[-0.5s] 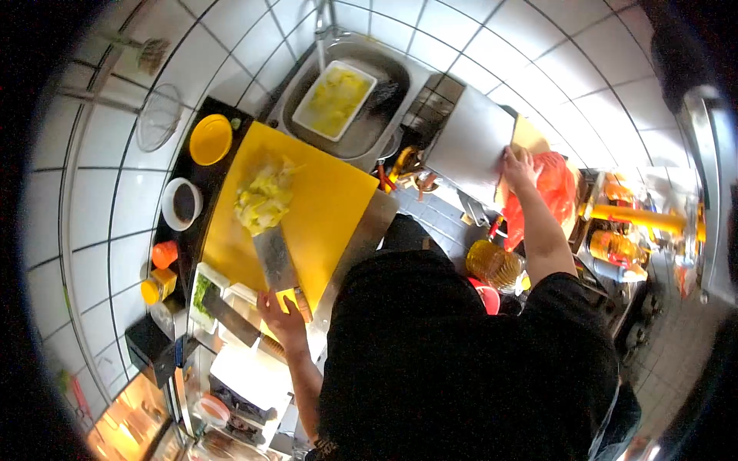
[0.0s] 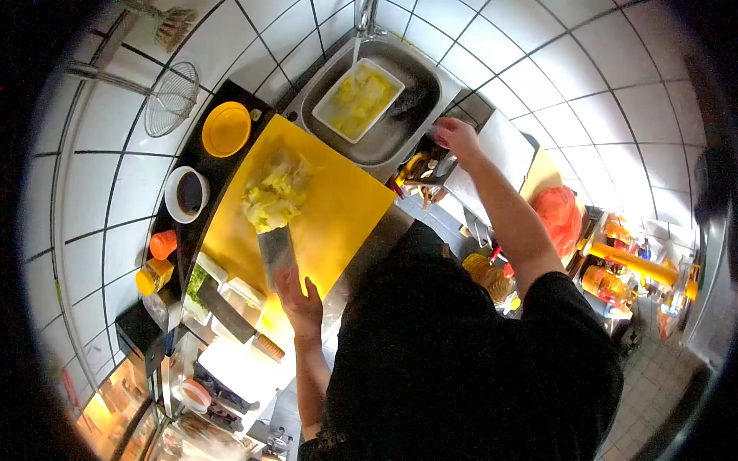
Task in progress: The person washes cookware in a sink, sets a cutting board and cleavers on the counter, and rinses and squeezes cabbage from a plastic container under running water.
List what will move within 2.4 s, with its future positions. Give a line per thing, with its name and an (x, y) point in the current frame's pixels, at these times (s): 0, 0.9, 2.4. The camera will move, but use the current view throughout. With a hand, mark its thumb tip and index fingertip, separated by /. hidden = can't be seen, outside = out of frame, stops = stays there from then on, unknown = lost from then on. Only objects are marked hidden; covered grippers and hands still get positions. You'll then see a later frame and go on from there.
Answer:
left hand: (306, 281)/(297, 268) (341, 212)/(332, 196) (314, 87)/(333, 94)
right hand: (437, 128)/(437, 121) (357, 93)/(358, 87) (378, 49)/(378, 44)

